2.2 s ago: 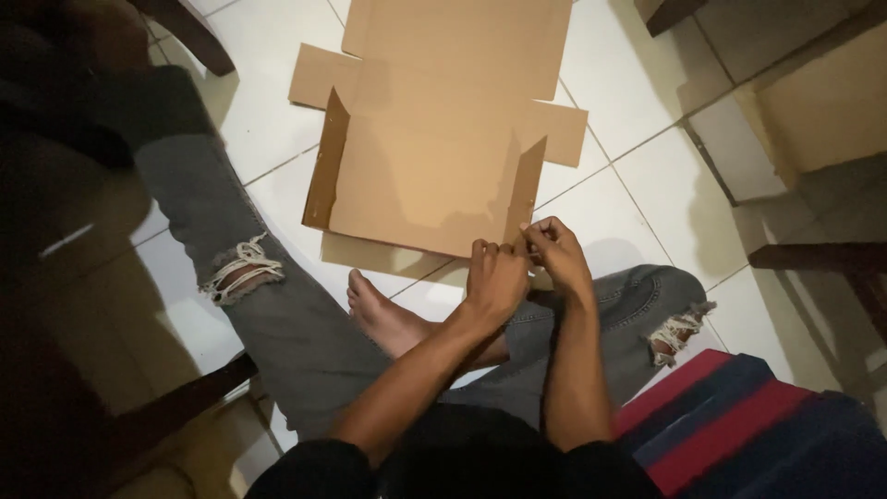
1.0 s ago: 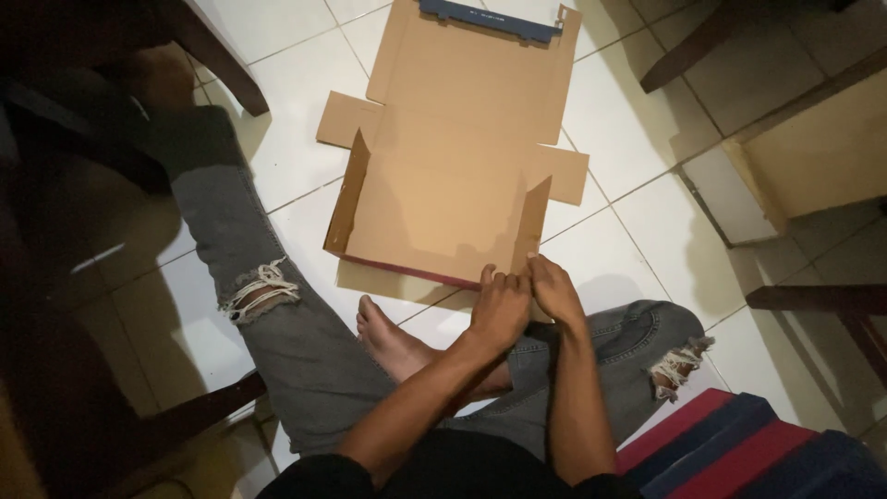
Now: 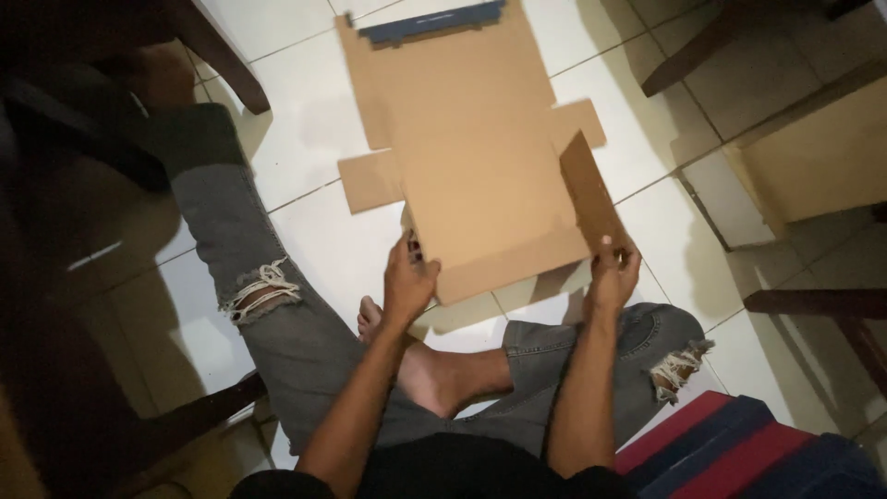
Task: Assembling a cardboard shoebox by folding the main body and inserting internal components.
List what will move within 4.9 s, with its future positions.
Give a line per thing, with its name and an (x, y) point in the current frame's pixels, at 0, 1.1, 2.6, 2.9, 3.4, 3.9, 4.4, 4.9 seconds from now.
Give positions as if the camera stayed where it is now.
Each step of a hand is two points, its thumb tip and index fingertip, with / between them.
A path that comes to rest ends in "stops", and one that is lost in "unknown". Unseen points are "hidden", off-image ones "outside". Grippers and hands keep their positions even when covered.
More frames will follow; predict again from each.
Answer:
brown cardboard shoebox: (474, 152) (470, 157) (460, 162) stops
left hand: (439, 262)/(408, 230) (395, 223)/(386, 217) (397, 145)/(389, 134) (410, 162)/(409, 178) (420, 168)/(407, 177) (415, 176)/(413, 179) (423, 162)/(420, 147) (419, 138)/(414, 138)
right hand: (604, 233)/(625, 233) (564, 273)/(614, 243) (588, 163)/(608, 164) (594, 139)/(586, 135) (510, 170)/(500, 156) (518, 151)/(524, 139) (494, 169)/(528, 145) (520, 137)/(520, 125)

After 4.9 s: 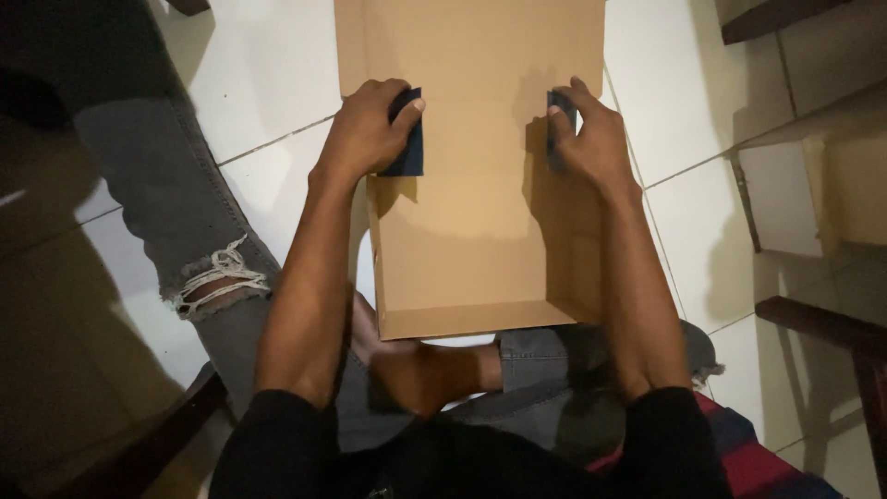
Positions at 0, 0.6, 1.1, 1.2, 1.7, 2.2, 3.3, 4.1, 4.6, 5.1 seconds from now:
brown cardboard shoebox: (477, 139) (491, 160) (491, 181) (490, 186) (494, 205) stops
left hand: (418, 102)/(411, 92) (418, 155)/(413, 153) (409, 223)/(393, 178) (408, 237)/(377, 169) (412, 258)/(361, 197) (414, 263)/(392, 224) (397, 248)/(397, 237) (397, 246)/(394, 236) (398, 246)/(394, 234) (405, 246)/(401, 238)
right hand: (557, 113)/(558, 88) (584, 153)/(594, 154) (583, 216)/(590, 196) (580, 232)/(588, 209) (502, 242)/(514, 229) (405, 250)/(407, 224) (405, 253)/(412, 228) (401, 261)/(403, 227) (397, 259)/(406, 225) (409, 258)/(404, 229)

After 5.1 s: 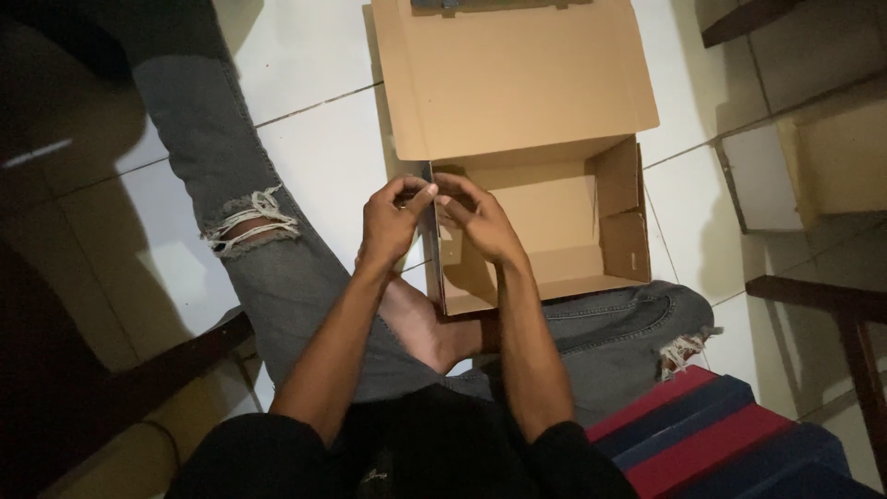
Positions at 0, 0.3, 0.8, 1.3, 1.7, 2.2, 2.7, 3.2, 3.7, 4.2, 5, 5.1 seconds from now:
brown cardboard shoebox: (524, 152) (522, 155) (503, 139) (499, 133) (500, 131) (496, 126) (490, 122) (487, 126) (481, 129) stops
left hand: (436, 188)/(430, 185) (443, 194)/(433, 200) (398, 166)/(396, 184) (386, 139)/(385, 140) (384, 119)/(384, 120) (384, 90)/(383, 90) (516, 176)/(512, 162) (545, 216)/(547, 202) (537, 211)/(547, 199) stops
right hand: (440, 196)/(435, 172) (448, 211)/(436, 177) (539, 207)/(531, 188) (626, 207)/(627, 204) (581, 207)/(591, 204) (558, 213)/(570, 203) (527, 220)/(549, 202) (527, 234)/(546, 207) (544, 223)/(564, 201) (550, 222)/(560, 204) (549, 211)/(563, 202) (547, 209)/(561, 202)

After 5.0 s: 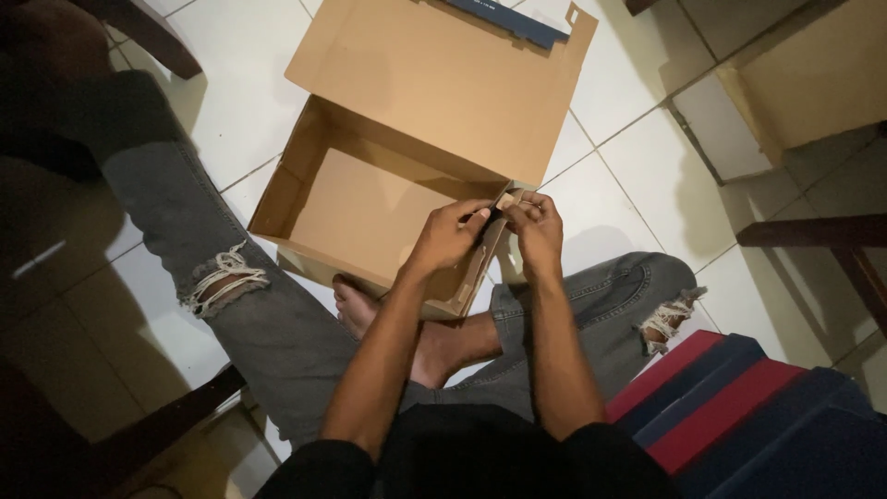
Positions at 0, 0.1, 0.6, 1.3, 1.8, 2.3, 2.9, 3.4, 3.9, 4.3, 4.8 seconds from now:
left hand: (488, 212)/(496, 202) (487, 213)/(496, 200) (490, 219)/(499, 198) (496, 228)/(501, 198) (491, 223)/(498, 196) (501, 220)/(501, 202) (503, 210)/(492, 213) (501, 210)/(492, 211) (500, 211)/(495, 209) (494, 228)/(497, 208) (494, 220)/(493, 221)
right hand: (506, 208)/(519, 196) (504, 206)/(519, 196) (499, 203)/(516, 197) (513, 201)/(518, 205) (504, 207)/(516, 203) (501, 211)/(514, 200) (504, 213)/(518, 205) (500, 216)/(518, 206) (505, 215)/(516, 208) stops

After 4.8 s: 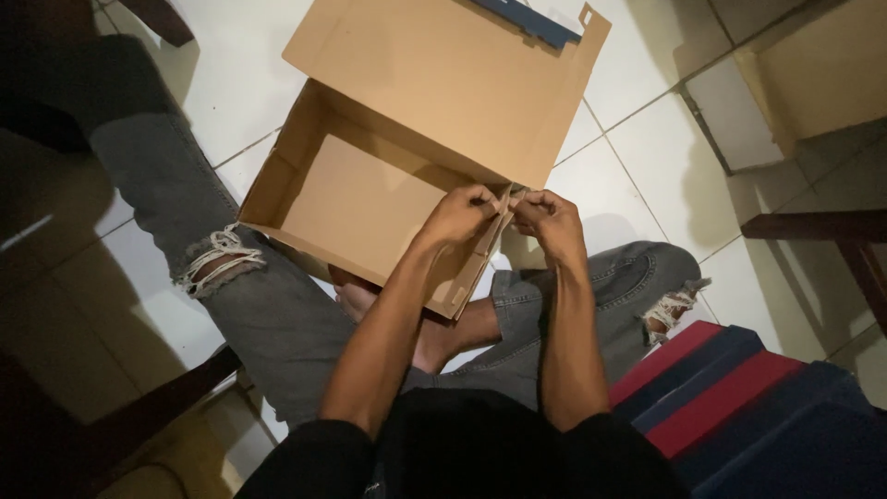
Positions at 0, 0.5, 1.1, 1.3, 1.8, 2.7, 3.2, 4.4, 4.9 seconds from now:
brown cardboard shoebox: (419, 141) (420, 142) (422, 141) (421, 140) (420, 143) (418, 140) (419, 135) (433, 130) (420, 92)
left hand: (499, 207)/(498, 208) (497, 211)/(497, 213) (501, 212)/(503, 199) (508, 220)/(506, 219) (485, 241)/(497, 231) (491, 259)/(477, 256) (492, 246)/(486, 248) (312, 177)/(301, 171) (333, 182)/(323, 171)
right hand: (511, 198)/(516, 200) (514, 193)/(517, 201) (504, 190)/(515, 185) (504, 189)/(513, 184) (505, 184)/(508, 184) (501, 180)/(507, 183) (502, 167)/(506, 165) (518, 196)/(530, 178) (566, 171)/(570, 154)

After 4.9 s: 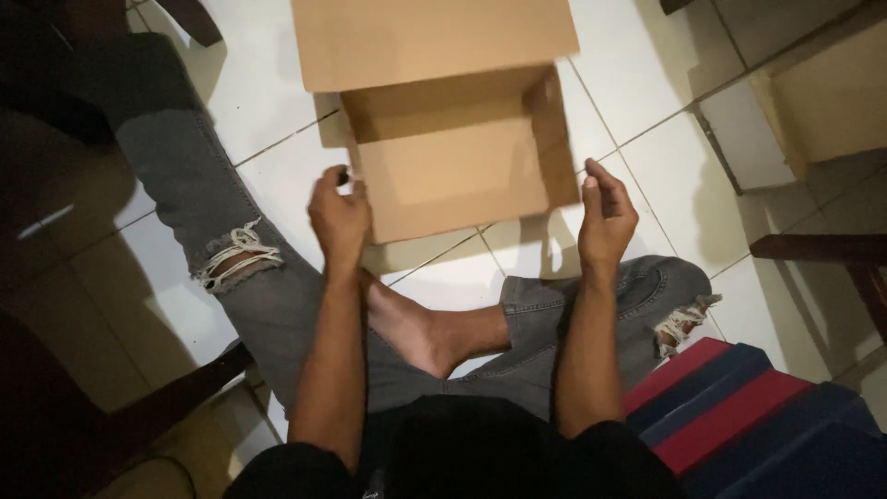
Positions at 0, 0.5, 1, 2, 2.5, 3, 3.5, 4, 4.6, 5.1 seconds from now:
brown cardboard shoebox: (446, 97) (468, 95) (465, 94) (489, 98) (487, 99) (464, 113) (461, 108) (457, 109) (459, 105) (446, 103)
left hand: (356, 182)/(347, 170) (435, 222)/(440, 207) (364, 140)/(353, 129) (429, 167)/(394, 152) (407, 211)/(392, 188) (412, 248)/(409, 225) (428, 237)/(422, 215) (417, 232)/(412, 211) (417, 219)/(412, 221) (504, 211)/(506, 196)
right hand: (588, 180)/(593, 163) (565, 187)/(594, 167) (577, 186)/(600, 175) (522, 190)/(521, 186) (571, 174)/(571, 168) (552, 174)/(556, 170) (583, 213)/(570, 213) (563, 234)/(589, 176) (550, 213)/(560, 205) (522, 222)/(542, 206)

